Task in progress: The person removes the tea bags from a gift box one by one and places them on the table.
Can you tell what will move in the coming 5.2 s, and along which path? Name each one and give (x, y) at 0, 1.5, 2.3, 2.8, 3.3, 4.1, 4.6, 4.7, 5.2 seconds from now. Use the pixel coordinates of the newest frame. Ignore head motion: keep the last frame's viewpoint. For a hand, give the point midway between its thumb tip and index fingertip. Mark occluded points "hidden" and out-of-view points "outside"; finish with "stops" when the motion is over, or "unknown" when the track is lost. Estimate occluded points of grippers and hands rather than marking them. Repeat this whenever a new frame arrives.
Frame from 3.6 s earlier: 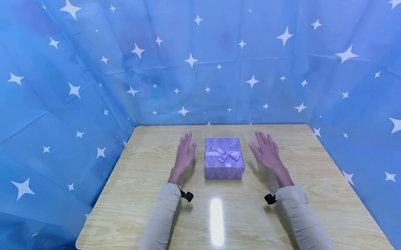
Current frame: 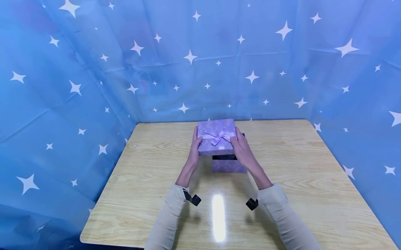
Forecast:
purple gift box lid with bow: (217, 136) (184, 140) (181, 149) stops
left hand: (203, 131) (172, 137) (171, 146) (172, 146) (173, 145) (172, 146) (171, 147) (172, 147) (173, 144)
right hand: (240, 131) (204, 135) (197, 145) (199, 149) (198, 149) (198, 149) (197, 148) (196, 147) (196, 144)

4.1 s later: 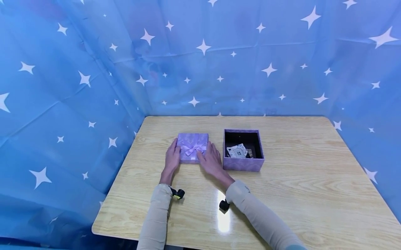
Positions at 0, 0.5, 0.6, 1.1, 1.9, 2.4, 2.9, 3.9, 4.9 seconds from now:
left hand: (182, 142) (181, 143) (182, 143) (184, 140) (222, 131) (230, 136) stops
right hand: (209, 146) (209, 145) (208, 144) (209, 142) (271, 134) (266, 139) (264, 135) (246, 148) (245, 148)

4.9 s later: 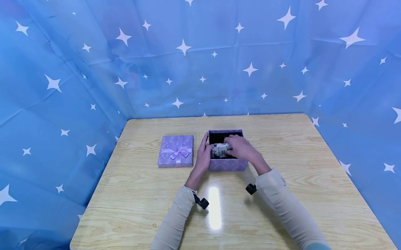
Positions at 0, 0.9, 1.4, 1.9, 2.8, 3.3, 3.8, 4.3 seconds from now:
white and black tea bag packet: (221, 150) (229, 138) (239, 133) (251, 132) (260, 135) (257, 138) (256, 140) (254, 141)
right hand: (229, 149) (237, 138) (250, 134) (262, 131) (271, 133) (268, 136) (268, 139) (265, 140)

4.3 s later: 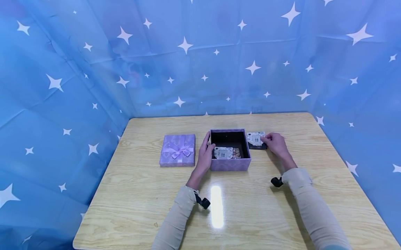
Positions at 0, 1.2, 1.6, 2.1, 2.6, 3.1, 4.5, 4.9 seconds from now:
white and black tea bag packet: (224, 153) (224, 153) (224, 153) (221, 151) (224, 148) (235, 135) (280, 132) (279, 135)
right hand: (268, 139) (258, 128) (231, 149) (232, 149) (232, 146) (245, 131) (290, 126) (289, 130)

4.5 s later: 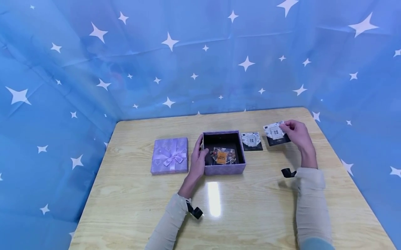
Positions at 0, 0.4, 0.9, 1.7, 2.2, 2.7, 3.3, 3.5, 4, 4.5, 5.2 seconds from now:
white and black tea bag packet: (276, 134) (276, 137) (274, 139) (274, 140) (271, 143) stops
right hand: (286, 125) (285, 129) (285, 132) (285, 134) (287, 131) (280, 125) (240, 128) (228, 140) (230, 153) (229, 151) (227, 152)

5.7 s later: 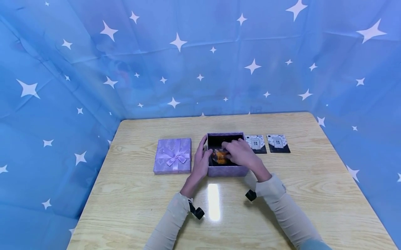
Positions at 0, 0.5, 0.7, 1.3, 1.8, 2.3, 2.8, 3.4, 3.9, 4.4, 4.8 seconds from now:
dark tea bag packet with orange label: (220, 157) (220, 155) (221, 153) (229, 142) (234, 137) (241, 134) (244, 132) (254, 130) (258, 129) (265, 129) (282, 129)
right hand: (229, 155) (228, 152) (229, 150) (239, 139) (247, 134) (252, 128) (256, 126) (266, 123) (271, 123) (278, 122) (295, 124)

